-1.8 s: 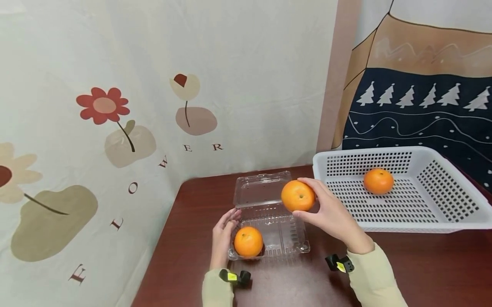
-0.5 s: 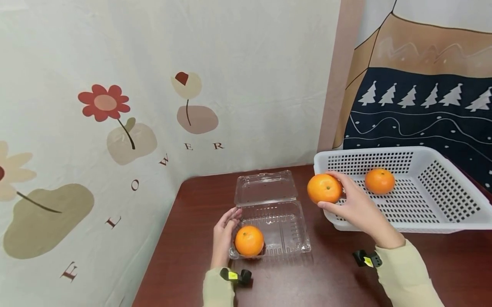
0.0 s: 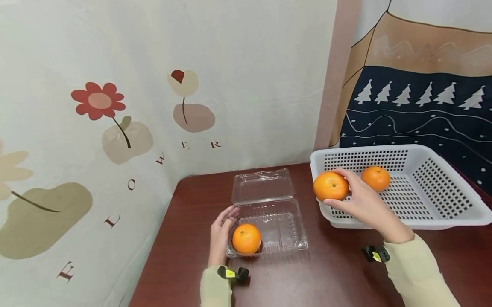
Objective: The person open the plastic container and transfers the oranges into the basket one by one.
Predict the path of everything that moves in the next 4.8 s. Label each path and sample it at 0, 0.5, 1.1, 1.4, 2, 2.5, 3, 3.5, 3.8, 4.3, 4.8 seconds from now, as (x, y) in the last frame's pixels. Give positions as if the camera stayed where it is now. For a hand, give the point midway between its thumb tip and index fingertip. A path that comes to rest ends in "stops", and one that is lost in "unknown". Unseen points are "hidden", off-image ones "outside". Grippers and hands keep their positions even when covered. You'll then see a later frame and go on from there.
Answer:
large orange: (330, 188) (339, 188) (344, 187) (349, 188) (361, 191) (368, 195) (373, 199) (378, 201) (380, 202) stops
right hand: (323, 186) (332, 186) (337, 185) (342, 185) (351, 187) (361, 189) (366, 192) (370, 194) (371, 196) stops

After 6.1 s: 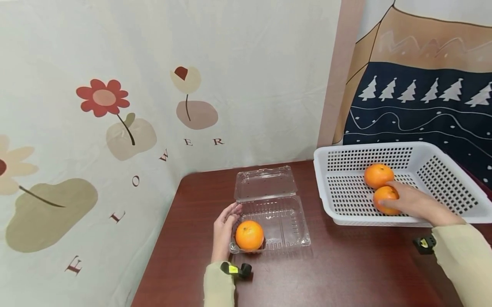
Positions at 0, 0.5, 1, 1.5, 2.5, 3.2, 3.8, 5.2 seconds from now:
right hand: (376, 193) (377, 188) (372, 179) (360, 175) (325, 184) (302, 194) (285, 203) (257, 223)

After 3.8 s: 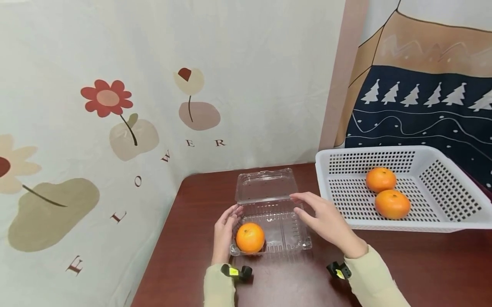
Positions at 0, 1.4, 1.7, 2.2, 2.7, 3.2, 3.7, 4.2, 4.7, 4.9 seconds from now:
right hand: (286, 205) (257, 224) (253, 229) (247, 237) (243, 240) (242, 240) (241, 240) (240, 237) stops

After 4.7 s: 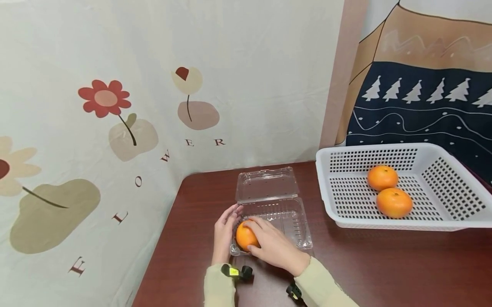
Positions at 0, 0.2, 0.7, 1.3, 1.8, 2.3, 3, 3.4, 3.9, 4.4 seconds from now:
round orange: (249, 236) (249, 235) (249, 235) (250, 235) (251, 233) (255, 225) (266, 212) (272, 207) (278, 202) (287, 196)
right hand: (239, 236) (238, 235) (238, 236) (238, 236) (239, 235) (244, 229) (256, 216) (261, 210) (268, 205) (277, 198)

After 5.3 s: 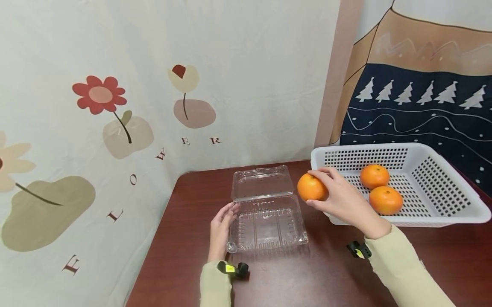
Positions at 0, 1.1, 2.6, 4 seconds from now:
round orange: (312, 188) (331, 175) (336, 176) hidden
right hand: (302, 189) (320, 175) (325, 179) unknown

